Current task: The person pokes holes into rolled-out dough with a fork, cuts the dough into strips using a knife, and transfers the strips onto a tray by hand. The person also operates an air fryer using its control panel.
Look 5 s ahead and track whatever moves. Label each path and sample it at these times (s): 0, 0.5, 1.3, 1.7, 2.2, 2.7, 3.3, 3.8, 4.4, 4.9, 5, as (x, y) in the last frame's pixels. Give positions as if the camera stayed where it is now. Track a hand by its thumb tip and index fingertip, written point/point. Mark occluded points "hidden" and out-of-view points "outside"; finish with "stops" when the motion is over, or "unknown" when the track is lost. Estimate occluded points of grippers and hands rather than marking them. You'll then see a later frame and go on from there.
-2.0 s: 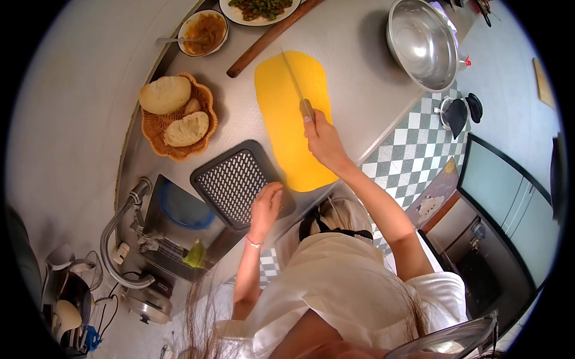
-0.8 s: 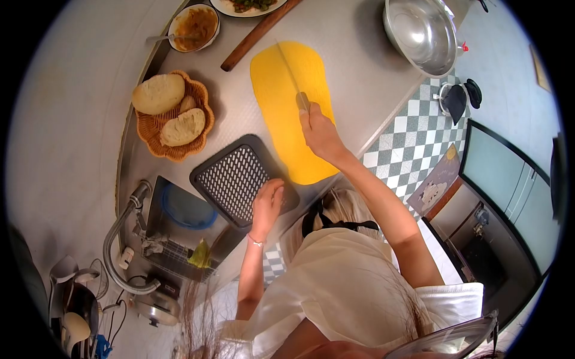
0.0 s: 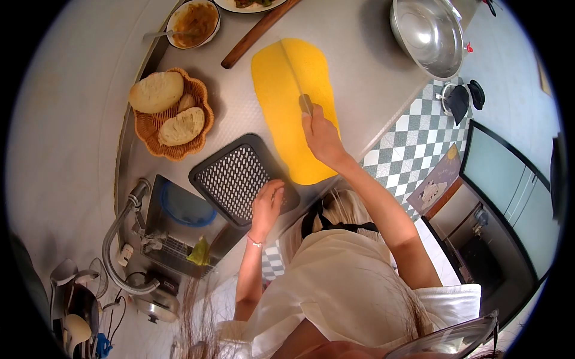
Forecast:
kitchen knife: (297, 82) (298, 86) (297, 83) (297, 80) (301, 92) (303, 102) (305, 107) (305, 109) stops
left hand: (279, 190)/(281, 184) (280, 189)/(282, 184) (283, 188)/(284, 182) (288, 189)/(289, 183) (287, 200)/(288, 193) stops
right hand: (304, 115)/(311, 110) (302, 118)/(310, 110) (304, 117)/(311, 114) (303, 110)/(312, 115) (308, 126)/(314, 127) (311, 137)/(317, 137) (310, 142)/(317, 141) (310, 142)/(317, 141) (310, 143)/(317, 139) (308, 144)/(317, 142) (309, 146)/(317, 144)

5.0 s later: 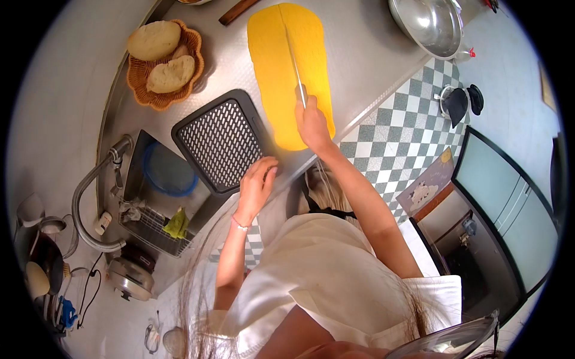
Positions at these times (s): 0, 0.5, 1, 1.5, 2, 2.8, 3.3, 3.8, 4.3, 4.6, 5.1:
kitchen knife: (297, 72) (300, 88) (300, 92) (302, 95) (304, 109) (302, 111) (306, 126) (305, 129) (307, 134) (308, 143) (307, 142)
right hand: (297, 103)/(306, 105) (301, 120)/(309, 121) (301, 123)/(309, 120) (300, 122)/(310, 122) (304, 139)/(311, 141) (303, 141)/(311, 139) (308, 158)/(314, 157) (307, 159)/(314, 155) (308, 163)/(314, 159) (308, 174)/(315, 169) (306, 172)/(313, 166)

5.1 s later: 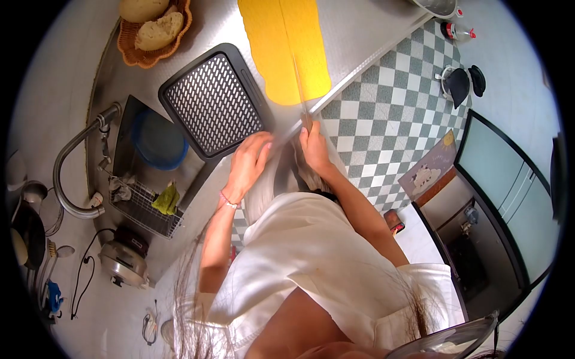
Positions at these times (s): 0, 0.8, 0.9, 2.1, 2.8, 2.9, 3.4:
kitchen knife: (301, 99) (313, 129) (341, 145) (377, 57) (353, 85) (344, 89) (309, 100)
black perforated tray: (213, 102) (213, 102) (213, 102) (217, 106) (206, 98) (243, 116) (243, 116)
left hand: (268, 146)/(269, 139) (273, 146)/(275, 140) (272, 144)/(274, 137) (250, 143)/(251, 144) (235, 134)/(240, 134) (240, 139)/(245, 136) (292, 153)/(295, 147)
right hand: (301, 130)/(309, 125) (328, 171)/(333, 170) (350, 180)/(353, 179) (415, 88)/(411, 78) (391, 108)/(390, 95) (380, 108)/(378, 94) (342, 106)/(342, 94)

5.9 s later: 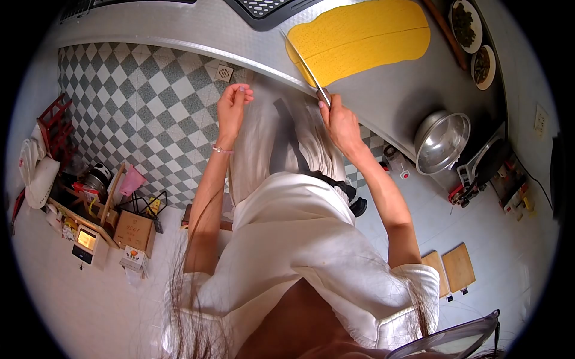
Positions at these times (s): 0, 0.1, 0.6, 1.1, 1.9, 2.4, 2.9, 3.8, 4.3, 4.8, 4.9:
kitchen knife: (305, 66) (305, 66) (305, 67) (305, 68) (305, 69) (305, 66) (306, 69) (354, 98) (356, 96) (351, 93) (351, 94)
right hand: (321, 103)/(330, 103) (320, 104)/(330, 103) (318, 105)/(329, 105) (317, 104)/(327, 103) (315, 105)/(328, 104) (317, 104)/(331, 106) (318, 106)/(330, 105) (354, 140)/(357, 137) (355, 138)/(357, 135) (352, 136)/(354, 134) (351, 135)/(354, 133)

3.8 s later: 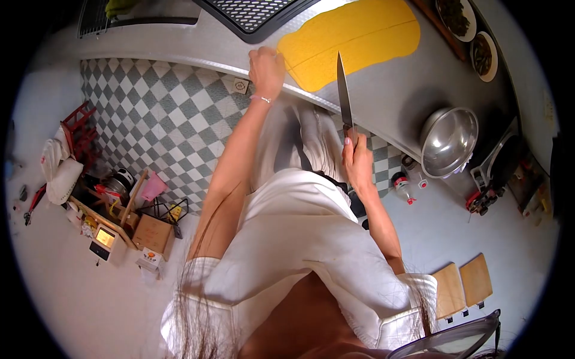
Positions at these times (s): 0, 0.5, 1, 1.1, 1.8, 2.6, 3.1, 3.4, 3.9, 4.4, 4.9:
kitchen knife: (344, 99) (346, 97) (341, 94) (341, 95) (333, 92) (329, 90) (330, 91) (330, 91) (334, 97) (339, 102) (345, 104)
short yellow dough strip: (279, 57) (280, 56) (284, 70) (279, 67) outside stops
left hand: (279, 55)/(271, 52) (279, 57)/(274, 54) (281, 70)/(281, 64) (270, 61)/(270, 56) outside outside outside outside (252, 53)/(255, 51) (292, 78)/(287, 70) (294, 77)/(290, 70)
right hand: (346, 139)/(351, 137) (347, 137)/(351, 135) (344, 135)/(348, 134) (343, 134)/(347, 133) (331, 128)/(335, 132) (327, 124)/(329, 130) (328, 127)/(331, 132) (328, 127)/(330, 133) (332, 133)/(335, 137) (335, 140)/(338, 140) (341, 142)/(344, 142)

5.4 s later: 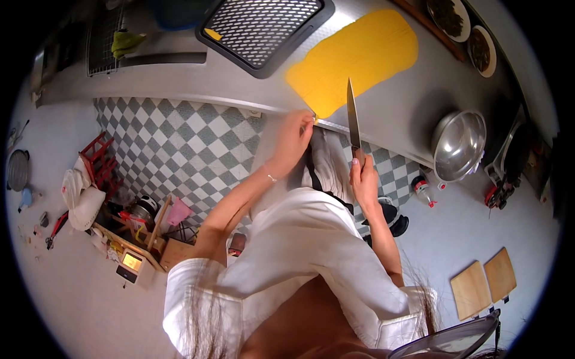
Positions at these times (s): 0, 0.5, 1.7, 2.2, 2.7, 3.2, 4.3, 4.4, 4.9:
kitchen knife: (353, 123) (350, 122) (333, 136) (333, 138) (348, 128) (343, 126) (303, 113) (295, 115) (298, 114)
thin yellow dough strip: (314, 117) (316, 113) (313, 126) (315, 125) (258, 71) (237, 44) stops
left hand: (311, 126)/(309, 115) (314, 118)/(309, 108) (308, 129)/(308, 122) (309, 126)/(309, 120) (251, 74)/(249, 70) (227, 41)/(228, 42) (225, 50)/(221, 46) (223, 47)/(221, 44) (223, 44)/(221, 43)
right hand: (354, 160)/(357, 158) (351, 160)/(354, 161) (350, 162)/(358, 158) (350, 165)/(357, 160) (354, 163)/(359, 157) (350, 159)/(354, 157) (320, 141)/(327, 132) (316, 143)/(322, 134) (317, 146)/(324, 137)

